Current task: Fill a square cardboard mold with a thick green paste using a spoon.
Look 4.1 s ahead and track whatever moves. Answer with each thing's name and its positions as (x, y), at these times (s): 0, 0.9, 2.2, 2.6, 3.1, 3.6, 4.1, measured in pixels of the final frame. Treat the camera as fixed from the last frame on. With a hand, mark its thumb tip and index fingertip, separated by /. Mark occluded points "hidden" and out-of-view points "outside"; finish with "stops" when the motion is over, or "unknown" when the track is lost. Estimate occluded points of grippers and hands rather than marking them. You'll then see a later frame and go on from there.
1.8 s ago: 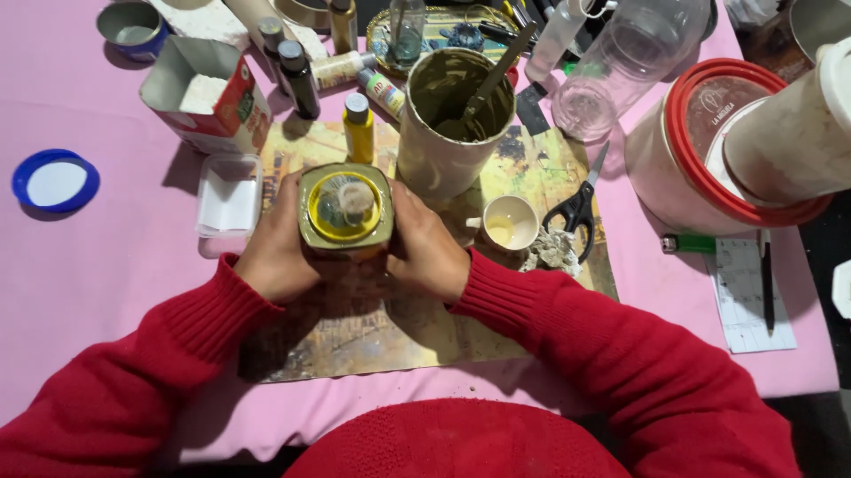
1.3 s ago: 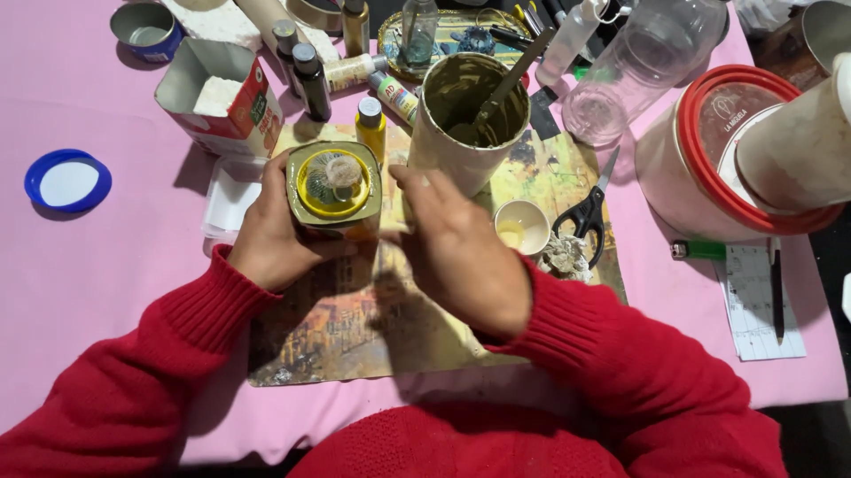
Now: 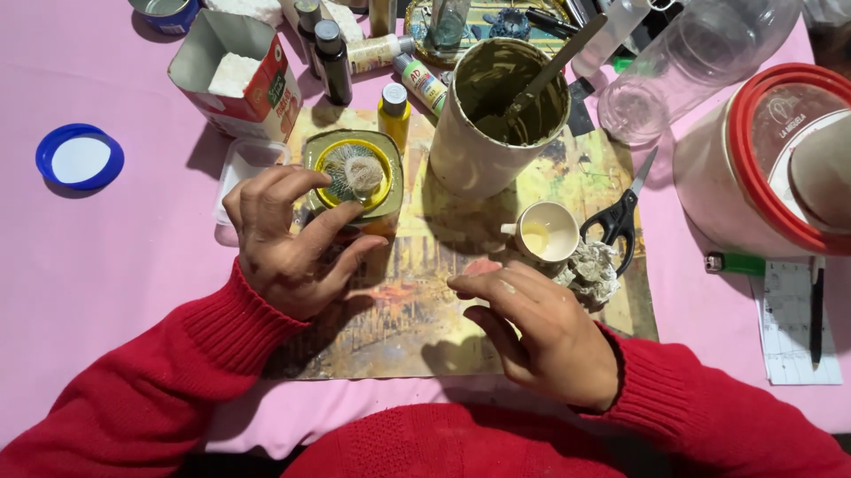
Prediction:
left hand: (373, 247)/(351, 204) (384, 228)/(310, 151) (366, 242)/(281, 135) (381, 229)/(240, 127) (402, 196)/(281, 135) (366, 231)/(267, 119) (385, 214)/(268, 123)
right hand: (473, 315)/(459, 285) (457, 313)/(448, 281) (490, 224)/(452, 166) (504, 319)/(494, 277) (497, 341)/(479, 308) (502, 344)/(485, 314) (502, 349)/(484, 319)

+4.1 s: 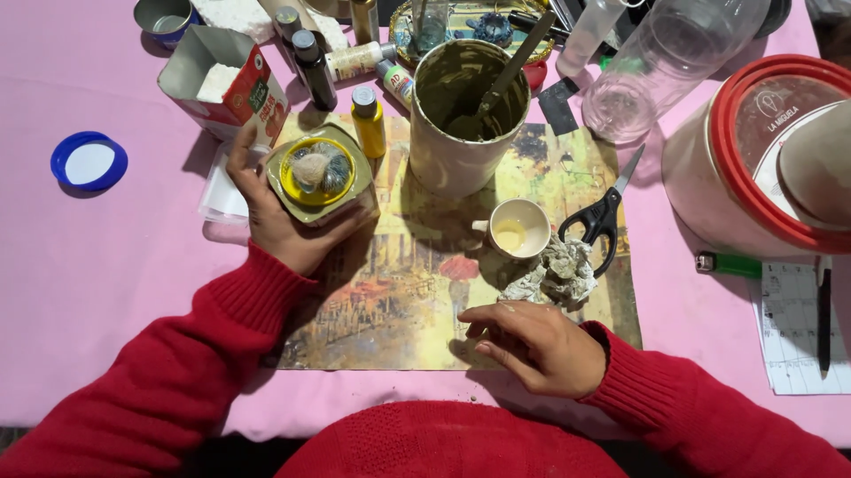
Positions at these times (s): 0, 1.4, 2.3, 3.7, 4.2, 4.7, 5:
filled juice carton mold with yellow ring: (319, 177) (348, 199) (361, 221) (366, 226) (360, 228) (324, 256) (328, 254)
left hand: (369, 217)/(252, 134) (376, 260)/(309, 127) (395, 275)/(311, 154) (285, 252)/(304, 170) (375, 280)/(336, 198) (341, 319)/(279, 211) (325, 311)/(281, 270)
right hand: (482, 347)/(464, 317) (373, 278)/(406, 169) (416, 297)/(425, 203) (411, 297)/(423, 195) (383, 279)/(386, 200) (365, 303)/(365, 215) (367, 328)/(380, 224)

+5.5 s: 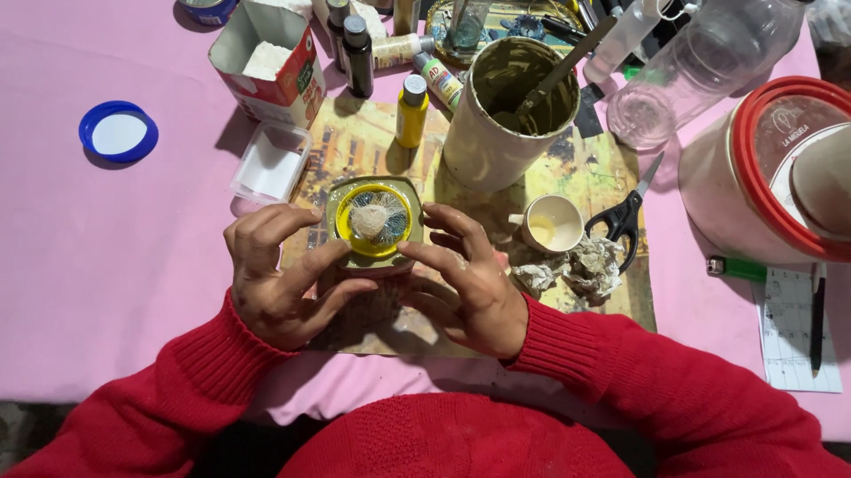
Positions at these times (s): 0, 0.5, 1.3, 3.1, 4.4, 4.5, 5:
filled juice carton mold with yellow ring: (374, 226) (374, 226) (355, 231) (160, 209) stops
small white cup: (552, 224) (552, 224) (552, 224) (552, 224) (618, 134) (636, 137) (636, 137)
small clear plastic tray: (271, 163) (271, 163) (271, 163) (271, 163) (232, 141) (229, 145) (271, 153)
left hand: (369, 285)/(341, 244) (374, 292)/(343, 243) (376, 282)/(326, 181) (216, 333)/(185, 264) (277, 156)/(274, 141) (275, 158)/(272, 148) (314, 89)/(172, 34)
right hand: (407, 299)/(402, 244) (400, 298)/(401, 236) (383, 277)/(392, 197) (541, 275)/(553, 224) (596, 163)/(656, 102) (610, 157)/(663, 108) (606, 179)/(634, 136)

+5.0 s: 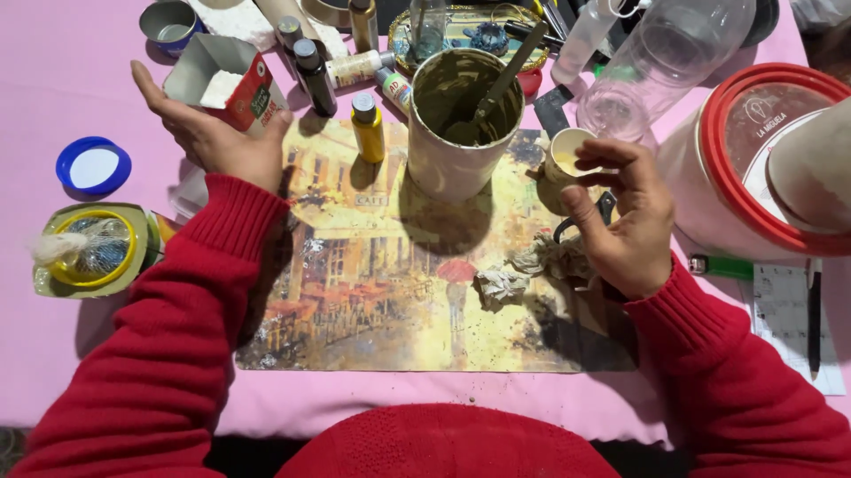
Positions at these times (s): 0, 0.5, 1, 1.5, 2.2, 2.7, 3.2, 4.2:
red square carton mold with white block: (223, 85) (226, 79) (420, 293) (437, 312) stops
white tub of green paste: (461, 122) (461, 122) (461, 122) (461, 122) (488, 149) (493, 158) (492, 153) (492, 140)
metal spoon: (505, 80) (505, 80) (505, 80) (507, 90) (555, 116) (504, 180) (527, 159) (586, 161)
left hand: (282, 117)/(134, 78) (281, 113)/(139, 76) (429, 347)/(364, 250) (448, 233)/(390, 128) (498, 181)/(435, 95) (495, 195)/(436, 110) (504, 197)/(446, 113) (501, 214)/(445, 89)
right hand: (565, 189)/(589, 145) (555, 199)/(574, 155) (574, 188)/(584, 146) (518, 50)/(533, 34) (591, 96)/(574, 102) (556, 235)/(525, 185) (577, 218)/(550, 176) (687, 171)/(658, 164)

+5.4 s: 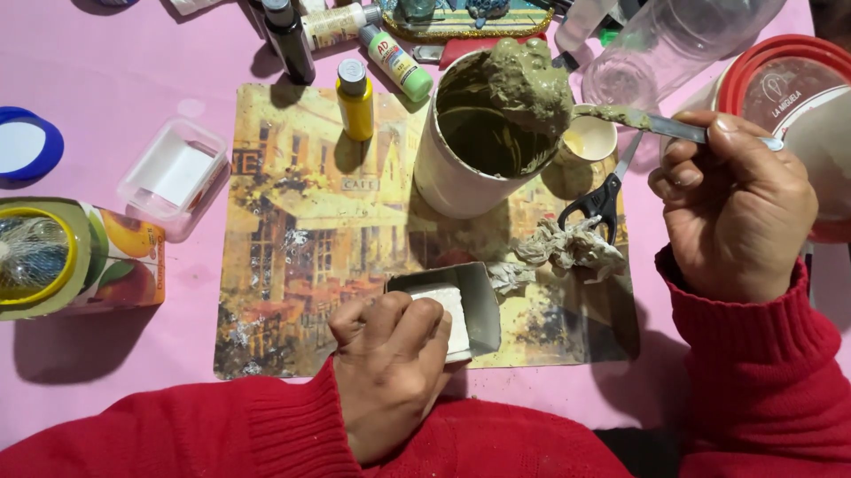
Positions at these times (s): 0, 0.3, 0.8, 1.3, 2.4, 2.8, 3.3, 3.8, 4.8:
metal spoon: (612, 116) (626, 162) (572, 263) (624, 130) (563, 289) (541, 342) (526, 363) (517, 361) (505, 339)
left hand: (443, 362)/(450, 311) (434, 365)/(446, 319) (433, 384)/(430, 370) (436, 372)/(448, 328) (365, 462)/(349, 404) (372, 445)/(371, 409) (378, 444)/(383, 406) (373, 477)/(390, 383) (463, 406)/(390, 247)
right hand: (734, 126)/(701, 121) (752, 164)/(714, 166) (692, 239)/(654, 250) (746, 128)/(705, 137) (738, 287)/(701, 270) (671, 416)/(662, 392) (642, 442)/(633, 399) (618, 430)/(614, 389) (600, 404)/(600, 367)

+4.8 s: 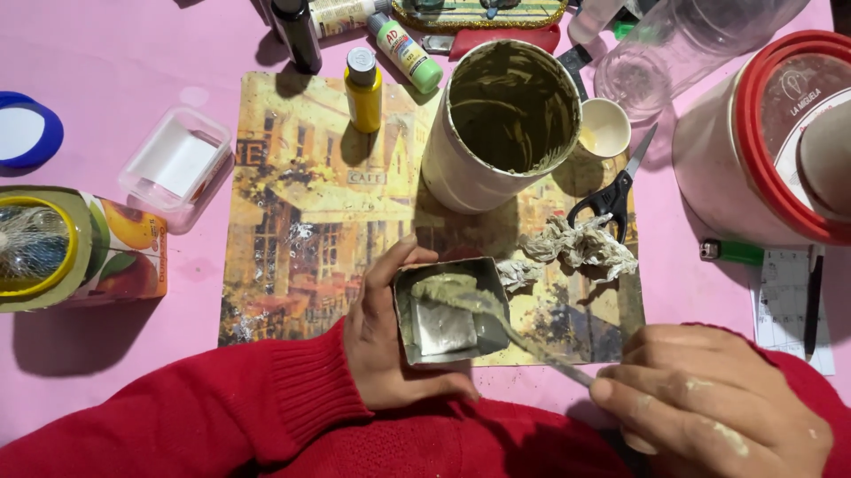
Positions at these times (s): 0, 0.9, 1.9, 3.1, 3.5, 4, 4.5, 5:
left hand: (468, 401)/(399, 240) (381, 256)/(437, 280) (372, 259)/(435, 274) (382, 252)/(434, 274) (399, 284)/(432, 265) (379, 248)/(432, 277) stops
right hand: (611, 405)/(614, 369) (576, 418)/(587, 373) (583, 416)/(588, 365) (585, 420)/(591, 371) (590, 402)/(591, 367) (585, 414)/(590, 371) (584, 410)/(581, 364) (590, 403)/(587, 360)

